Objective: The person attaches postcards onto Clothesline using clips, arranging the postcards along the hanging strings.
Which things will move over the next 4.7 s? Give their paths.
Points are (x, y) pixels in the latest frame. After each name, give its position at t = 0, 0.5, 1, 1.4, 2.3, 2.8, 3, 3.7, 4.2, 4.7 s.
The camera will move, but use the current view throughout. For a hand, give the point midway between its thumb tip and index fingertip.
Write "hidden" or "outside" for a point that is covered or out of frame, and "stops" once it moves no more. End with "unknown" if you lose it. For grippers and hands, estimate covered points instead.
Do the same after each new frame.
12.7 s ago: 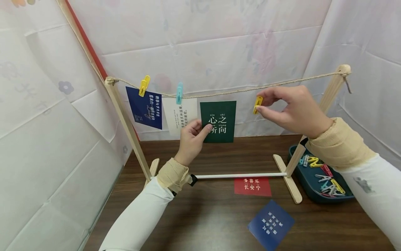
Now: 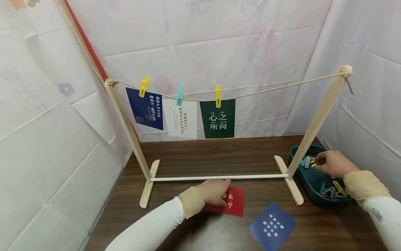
red postcard: (224, 201) (225, 198) (225, 193) (235, 184) (245, 166) (247, 161) (250, 158) (254, 146) (259, 136) (259, 128)
grey clothes clip: hidden (318, 159) (319, 157) (319, 155) (316, 151) (317, 151) (314, 151) (309, 148) (307, 148) (305, 143)
left hand: (222, 198) (222, 193) (224, 190) (229, 183) (234, 167) (236, 161) (237, 157) (242, 145) (246, 135) (246, 128)
right hand: (313, 166) (314, 162) (315, 160) (314, 158) (314, 151) (316, 151) (314, 150) (308, 147) (306, 147) (305, 143)

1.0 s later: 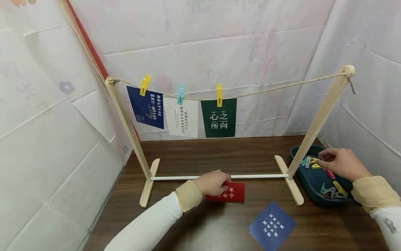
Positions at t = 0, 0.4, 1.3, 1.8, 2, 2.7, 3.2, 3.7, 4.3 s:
red postcard: (226, 192) (236, 183) (245, 166) (247, 161) (251, 158) (255, 145) (260, 135) (261, 127) (261, 124)
grey clothes clip: (320, 157) (320, 155) (317, 151) (318, 151) (315, 151) (310, 148) (308, 148) (306, 143) (305, 127)
left hand: (224, 189) (229, 182) (235, 166) (236, 160) (238, 157) (243, 145) (247, 134) (247, 127) (247, 123)
right hand: (315, 160) (315, 158) (315, 151) (317, 151) (315, 150) (310, 147) (307, 147) (306, 143) (306, 126)

